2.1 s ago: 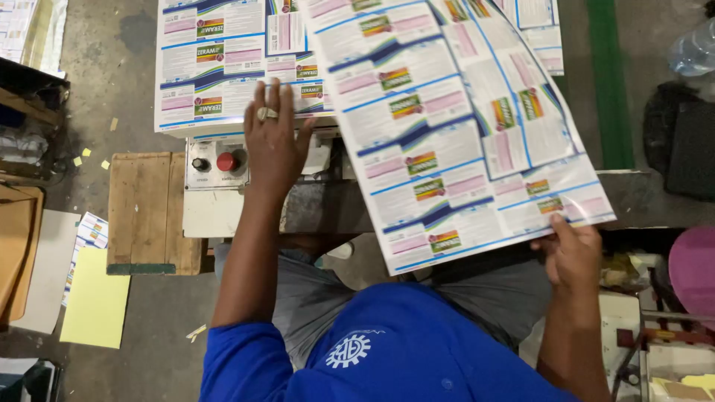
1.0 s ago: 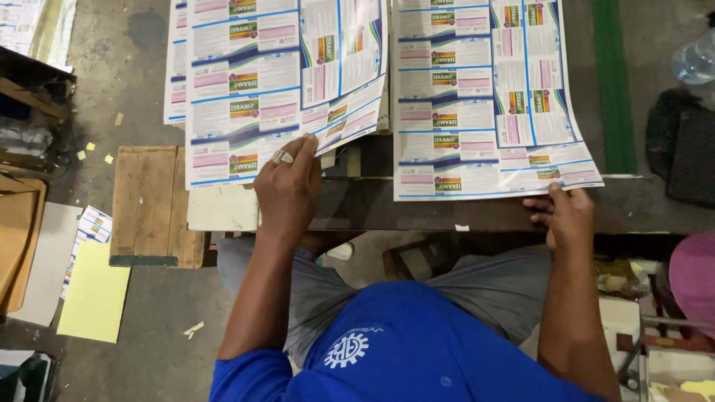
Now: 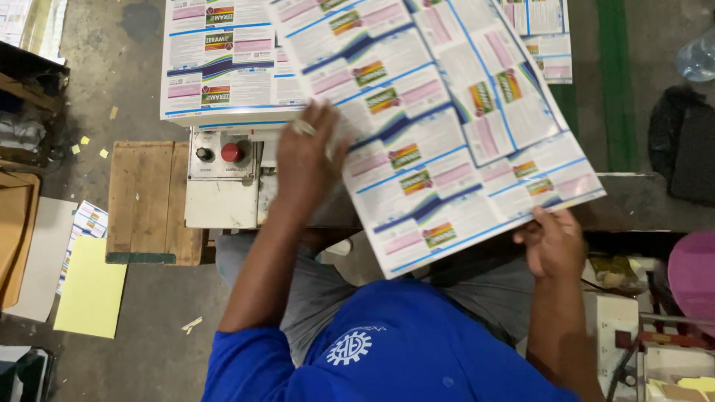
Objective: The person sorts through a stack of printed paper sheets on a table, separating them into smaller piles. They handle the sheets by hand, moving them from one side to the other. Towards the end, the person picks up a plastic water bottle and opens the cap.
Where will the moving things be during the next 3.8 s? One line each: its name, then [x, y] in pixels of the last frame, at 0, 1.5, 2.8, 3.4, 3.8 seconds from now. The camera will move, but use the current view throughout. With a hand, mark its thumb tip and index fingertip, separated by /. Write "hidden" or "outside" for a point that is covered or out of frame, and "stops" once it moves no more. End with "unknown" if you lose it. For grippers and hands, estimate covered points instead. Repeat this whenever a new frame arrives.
printed label sheet: [433, 117] [485, 55] hidden hidden hidden
printed label sheet: [235, 45] [308, 67] [509, 137] [478, 67] [497, 46]
printed label sheet: hidden [184, 46] [276, 60] [276, 58] [338, 81]
left hand: [345, 142]/[332, 109] [340, 162]/[345, 140] [298, 136]/[298, 122] [307, 148]/[307, 131] [405, 191]/[406, 168]
right hand: [536, 209]/[532, 200] [513, 200]/[516, 185] [567, 242]/[563, 238] [532, 174]/[530, 166] [470, 203]/[466, 184]

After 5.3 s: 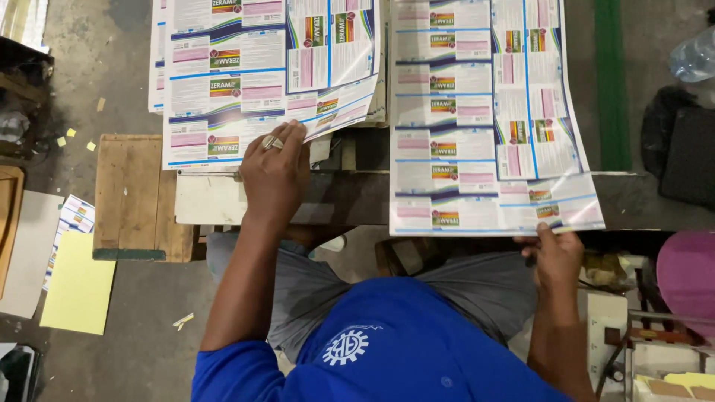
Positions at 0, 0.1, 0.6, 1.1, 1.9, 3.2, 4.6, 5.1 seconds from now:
printed label sheet: [486, 112] [485, 97] [477, 66] [477, 66] [477, 66] hidden hidden hidden
printed label sheet: [271, 65] [270, 64] [277, 69] [342, 137] [495, 156] outside hidden hidden
printed label sheet: hidden hidden hidden [172, 71] [242, 43] [265, 15] [514, 91] [511, 9]
printed label sheet: hidden hidden hidden hidden hidden hidden [256, 24] [285, 32]
left hand: [303, 140]/[301, 129] [304, 141]/[302, 128] [312, 168]/[314, 147] [424, 247]/[424, 223] [316, 97]/[287, 62] [317, 112]/[320, 100] [308, 115]/[302, 89] [329, 147]/[335, 132]
right hand: [543, 224]/[538, 218] [540, 203]/[534, 197] [520, 187]/[524, 171] [445, 217]/[437, 205] [563, 242]/[560, 233] [479, 157]/[478, 137] [556, 171]/[554, 162] [521, 152]/[524, 136]

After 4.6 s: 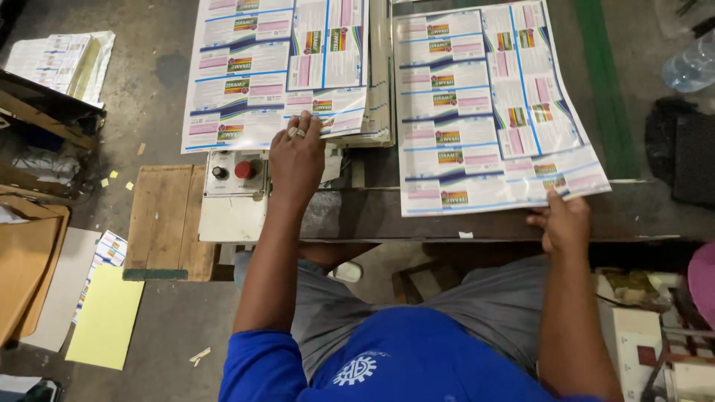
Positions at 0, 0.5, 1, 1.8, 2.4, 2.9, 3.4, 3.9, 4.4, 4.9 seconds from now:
printed label sheet: [489, 109] [475, 45] [481, 8] outside outside hidden hidden hidden hidden hidden
printed label sheet: [279, 61] [299, 58] [341, 61] [392, 76] [483, 93] [473, 28] outside outside hidden hidden
printed label sheet: hidden hidden outside outside [293, 27] [291, 11] [369, 46] [478, 111] [483, 86] [515, 21]
printed label sheet: hidden hidden hidden hidden hidden hidden [240, 45] [240, 45] [299, 67] [307, 62]
left hand: [319, 139]/[315, 118] [335, 160]/[340, 147] [385, 182]/[390, 166] [454, 208]/[455, 180] [325, 146]/[321, 125] [323, 143]/[322, 129] [432, 196]/[435, 173] [339, 140]/[311, 104] [326, 150]/[325, 136] [339, 158]/[339, 141]
right hand: [550, 191]/[548, 183] [514, 173]/[516, 160] [469, 111]/[492, 87] [470, 185]/[465, 174] [546, 182]/[543, 177] [533, 109]/[532, 104] [447, 184]/[438, 172] [568, 204]/[567, 197] [555, 182]/[551, 177] [520, 160]/[526, 150]

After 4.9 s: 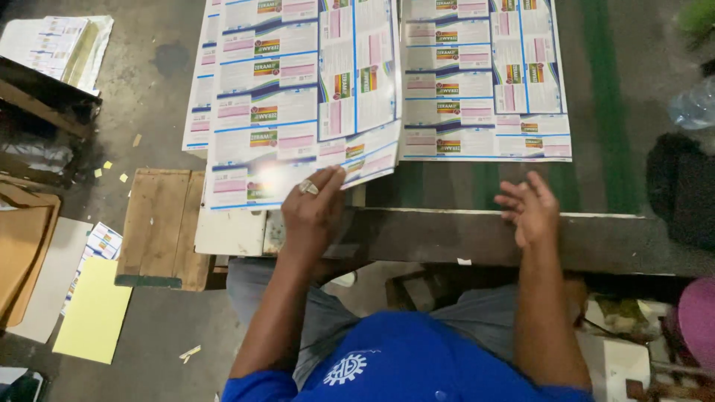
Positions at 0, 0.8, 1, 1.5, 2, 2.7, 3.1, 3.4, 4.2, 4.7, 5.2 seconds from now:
printed label sheet: [307, 95] [461, 155] [506, 162] [498, 133] [488, 82] [488, 82] hidden hidden hidden hidden hidden
printed label sheet: [201, 73] [201, 73] [290, 86] [307, 99] [322, 102] [435, 137] [509, 156] [498, 153] [509, 83] [509, 83] hidden
printed label sheet: hidden hidden hidden hidden [210, 71] [210, 71] [292, 81] [308, 93] [340, 114] [424, 143] [515, 168]
printed label sheet: hidden hidden hidden hidden hidden hidden hidden hidden [217, 80] [217, 80] [293, 87]
left hand: [338, 186]/[338, 170] [342, 171]/[311, 132] [323, 170]/[316, 147] [328, 183]/[329, 169] [362, 199]/[363, 185] [359, 175]/[346, 145] [321, 161]/[318, 143] [330, 173]/[329, 157] [397, 213]/[402, 197] [384, 198]/[372, 167] [321, 166]/[316, 145]
right hand: [523, 185]/[530, 173] [561, 243]/[560, 233] [585, 261]/[587, 252] [559, 230]/[562, 221] [516, 205]/[525, 191] [534, 229]/[531, 217] [579, 271]/[579, 264] [561, 266]/[558, 260] [482, 230]/[482, 213] [519, 232]/[513, 224] [589, 281]/[586, 272]

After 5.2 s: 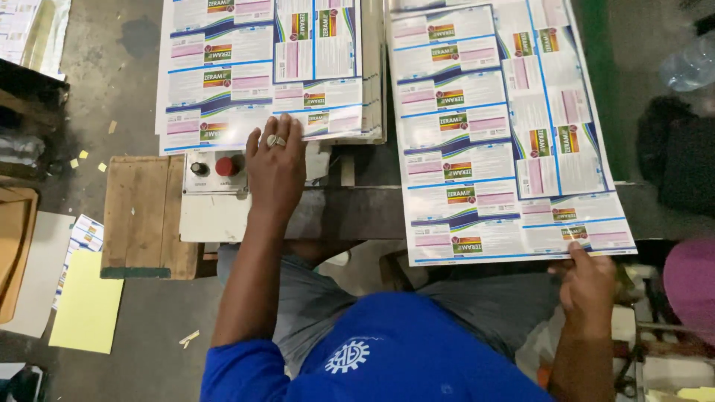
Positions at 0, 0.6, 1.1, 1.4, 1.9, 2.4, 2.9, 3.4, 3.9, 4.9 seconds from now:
printed label sheet: [503, 134] [480, 81] [490, 65] [490, 65] hidden hidden hidden hidden hidden hidden
printed label sheet: [263, 56] [275, 65] [334, 113] [324, 141] [454, 139] [478, 143] [475, 94] [503, 59] [503, 59] hidden
printed label sheet: hidden hidden [249, 88] [249, 88] [249, 88] [249, 88] [249, 88] [256, 57] [343, 113] [494, 95]
printed label sheet: hidden hidden hidden hidden hidden hidden hidden hidden [177, 55] [250, 4]
left hand: [301, 143]/[294, 120] [316, 151]/[314, 135] [419, 201]/[416, 181] [423, 221]/[415, 191] [199, 154]/[175, 156] [198, 157]/[189, 157] [279, 141]/[247, 112] [269, 111]/[275, 96] [399, 220]/[408, 198] [312, 122]/[297, 92]
right hand: [575, 243]/[572, 235] [539, 181]/[538, 173] [457, 211]/[450, 190] [480, 196]/[476, 185] [580, 242]/[581, 230] [573, 254]/[574, 248] [539, 177]/[536, 169] [502, 188]/[507, 168] [414, 199]/[400, 188] [539, 197]/[538, 187]

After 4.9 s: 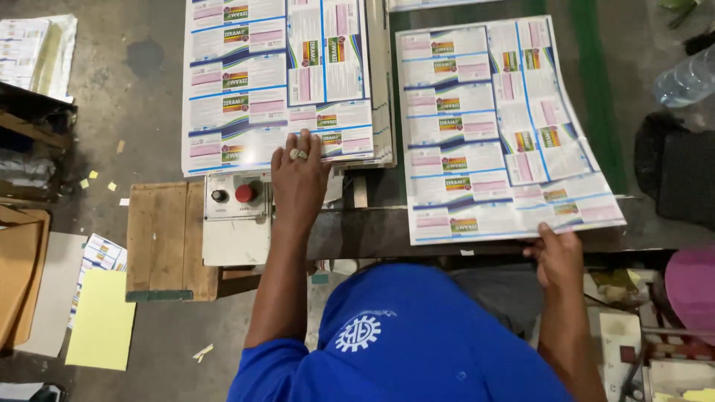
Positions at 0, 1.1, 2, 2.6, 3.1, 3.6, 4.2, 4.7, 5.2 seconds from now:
printed label sheet: [497, 132] [496, 7] hidden hidden hidden hidden hidden hidden hidden
printed label sheet: [277, 73] [361, 54] [502, 110] [481, 54] outside outside hidden hidden hidden
printed label sheet: hidden [230, 53] [287, 62] [283, 51] [348, 65] [422, 100] [496, 116] [477, 66] [477, 20]
printed label sheet: hidden hidden hidden hidden [222, 51] [222, 51] [282, 65] [279, 64] [329, 72]
left hand: [327, 162]/[313, 135] [428, 188]/[430, 164] [325, 158]/[318, 136] [311, 142]/[311, 132] [426, 173]/[424, 155] [350, 156]/[335, 127] [316, 154]/[313, 136] [314, 148]/[313, 133] [410, 178]/[408, 158]
right hand: [543, 226]/[541, 216] [436, 177]/[424, 174] [556, 217]/[554, 209] [536, 135]/[531, 135] [436, 190]/[427, 175] [520, 180]/[516, 175] [553, 214]/[551, 206] [528, 133]/[524, 129] [430, 197]/[421, 177]

